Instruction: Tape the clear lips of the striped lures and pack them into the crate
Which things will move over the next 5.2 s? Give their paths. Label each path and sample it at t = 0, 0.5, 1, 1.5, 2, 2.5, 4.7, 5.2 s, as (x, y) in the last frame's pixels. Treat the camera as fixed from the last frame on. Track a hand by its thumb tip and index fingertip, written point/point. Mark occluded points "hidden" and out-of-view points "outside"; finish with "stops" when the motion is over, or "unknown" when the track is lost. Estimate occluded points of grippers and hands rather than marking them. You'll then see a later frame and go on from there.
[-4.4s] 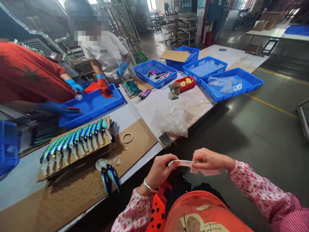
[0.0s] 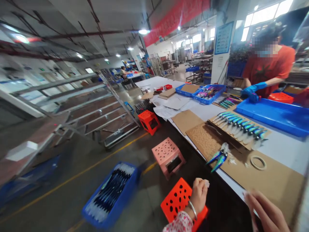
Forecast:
white paper slip: (207, 184) (244, 231) outside outside (92, 163) (110, 126) hidden hidden
left hand: (205, 180)/(208, 184) outside outside outside/(90, 222) (97, 159)/(101, 155) (111, 124)/(115, 124) unknown
right hand: (244, 199)/(241, 197) (238, 200)/(231, 189) (151, 231)/(153, 221) (83, 223)/(85, 222) (92, 151)/(94, 151) (118, 118)/(120, 117) (145, 89)/(145, 89) (146, 90)/(146, 90)

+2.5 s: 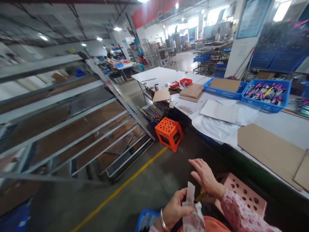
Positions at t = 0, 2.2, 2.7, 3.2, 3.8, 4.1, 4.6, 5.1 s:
white paper slip: (193, 217) hidden hidden (153, 84) (153, 90) (154, 92) (162, 89) (165, 87)
white tape roll: hidden (162, 83) (162, 85) (154, 83) (150, 89) (153, 85) (160, 81) (164, 80)
right hand: (192, 174)/(189, 164) (160, 85)/(161, 85) (162, 87)/(162, 87) (155, 86)/(155, 87) (154, 93)/(152, 92) (156, 84)/(154, 89) (162, 84)/(162, 87) (166, 84)/(166, 86)

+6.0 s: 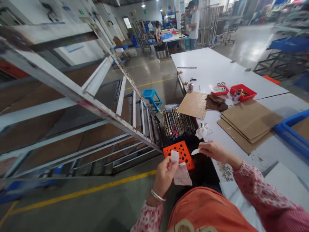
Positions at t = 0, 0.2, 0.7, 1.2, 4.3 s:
white paper slip: (182, 174) (174, 184) (170, 190) (167, 196) (145, 202)
white tape roll: (196, 151) (188, 160) (179, 161) hidden hidden
left hand: (179, 161)/(180, 161) (177, 166)/(176, 163) (174, 176)/(178, 160) (179, 180)/(178, 157) (133, 201)/(135, 199)
right hand: (198, 150)/(199, 153) (190, 159)/(194, 159) (179, 168)/(185, 165) (177, 167)/(184, 165) (172, 153)/(175, 153)

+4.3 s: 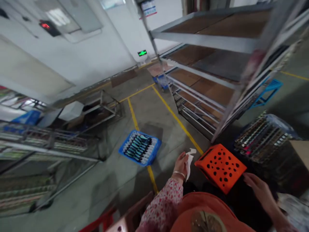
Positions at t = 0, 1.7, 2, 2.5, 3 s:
white paper slip: (189, 164) (92, 153) (99, 152) (113, 152) (122, 153)
left hand: (185, 153)/(186, 152) (89, 151)/(96, 152) (95, 148)/(100, 148) (112, 148)/(113, 149) (120, 149)/(120, 151)
right hand: (245, 178)/(243, 178) (89, 152)/(92, 153) (98, 151)/(99, 153) (113, 151)/(114, 151) (122, 150)/(123, 151)

